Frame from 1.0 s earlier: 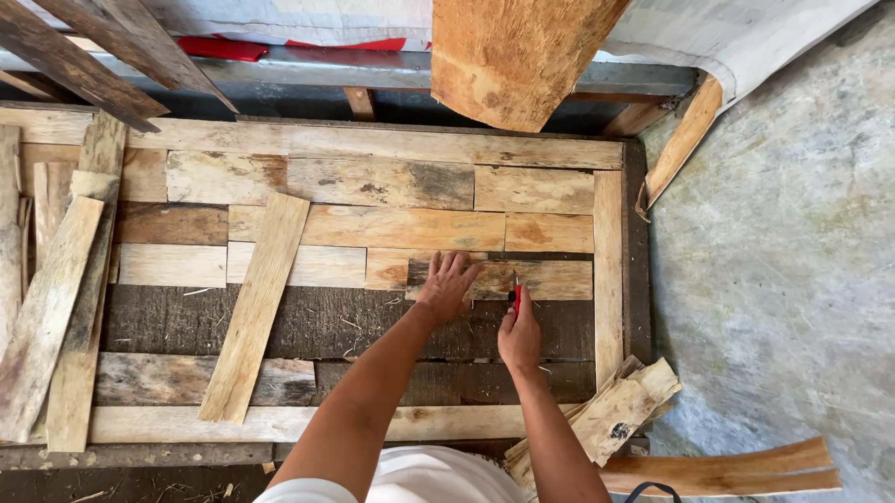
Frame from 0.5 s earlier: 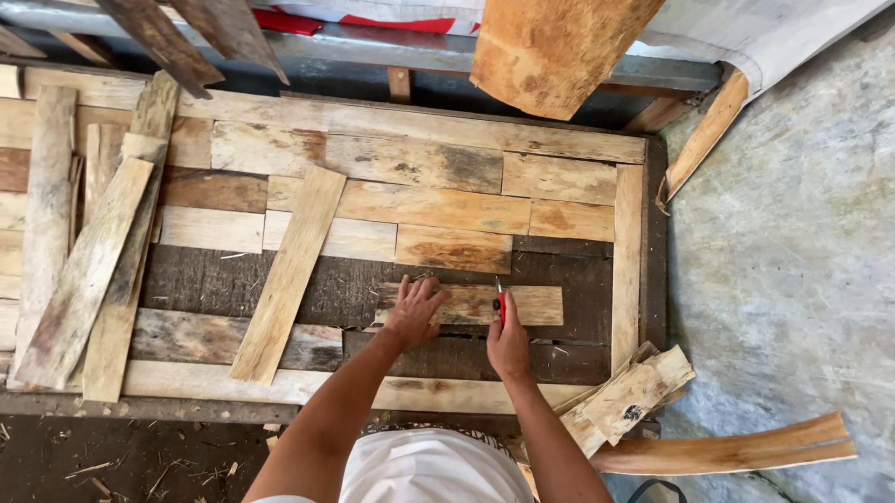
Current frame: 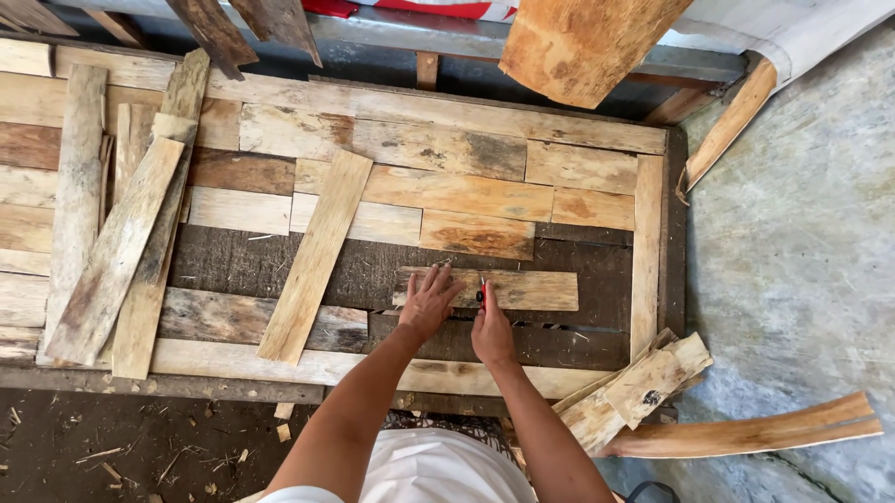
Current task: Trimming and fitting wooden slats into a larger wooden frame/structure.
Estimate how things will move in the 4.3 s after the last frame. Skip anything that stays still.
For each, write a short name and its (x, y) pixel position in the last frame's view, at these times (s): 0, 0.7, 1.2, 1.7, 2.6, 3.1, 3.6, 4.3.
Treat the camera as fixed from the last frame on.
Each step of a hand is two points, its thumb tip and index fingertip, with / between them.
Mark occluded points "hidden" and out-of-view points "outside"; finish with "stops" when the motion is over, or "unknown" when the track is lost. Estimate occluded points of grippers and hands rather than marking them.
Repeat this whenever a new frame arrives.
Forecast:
red utility knife: (482, 293) (478, 281) (476, 279) (475, 280) (477, 296) (478, 321) (477, 280) (475, 277)
left hand: (450, 308)/(463, 280) (436, 302)/(464, 276) stops
right hand: (479, 311)/(492, 278) (474, 301)/(487, 267) (472, 300)/(485, 266) (473, 300)/(484, 264) (471, 322)/(480, 284) (471, 343)/(484, 306) (475, 299)/(488, 264) (474, 296)/(484, 262)

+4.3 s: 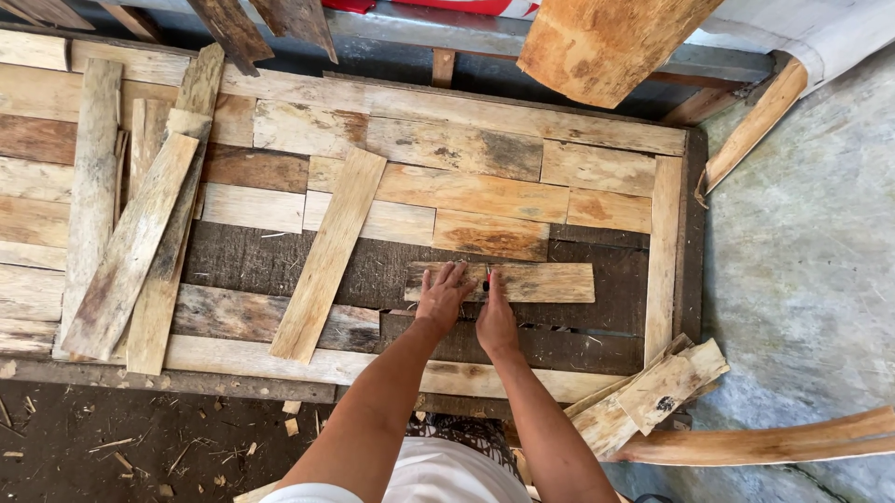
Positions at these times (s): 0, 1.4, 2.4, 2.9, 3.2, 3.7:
red utility knife: (488, 282) (487, 284) (494, 323) (528, 316) (538, 322) (522, 308)
short stained wooden slat: (509, 282) (508, 283) (545, 300) stops
left hand: (451, 302)/(476, 280) (450, 303)/(476, 279) (464, 307)/(476, 282) (476, 312)/(478, 307) stops
right hand: (486, 301)/(498, 267) (485, 303)/(497, 269) (492, 347)/(502, 314) (518, 325)/(527, 317) (526, 326)/(531, 329) (516, 314)/(522, 312)

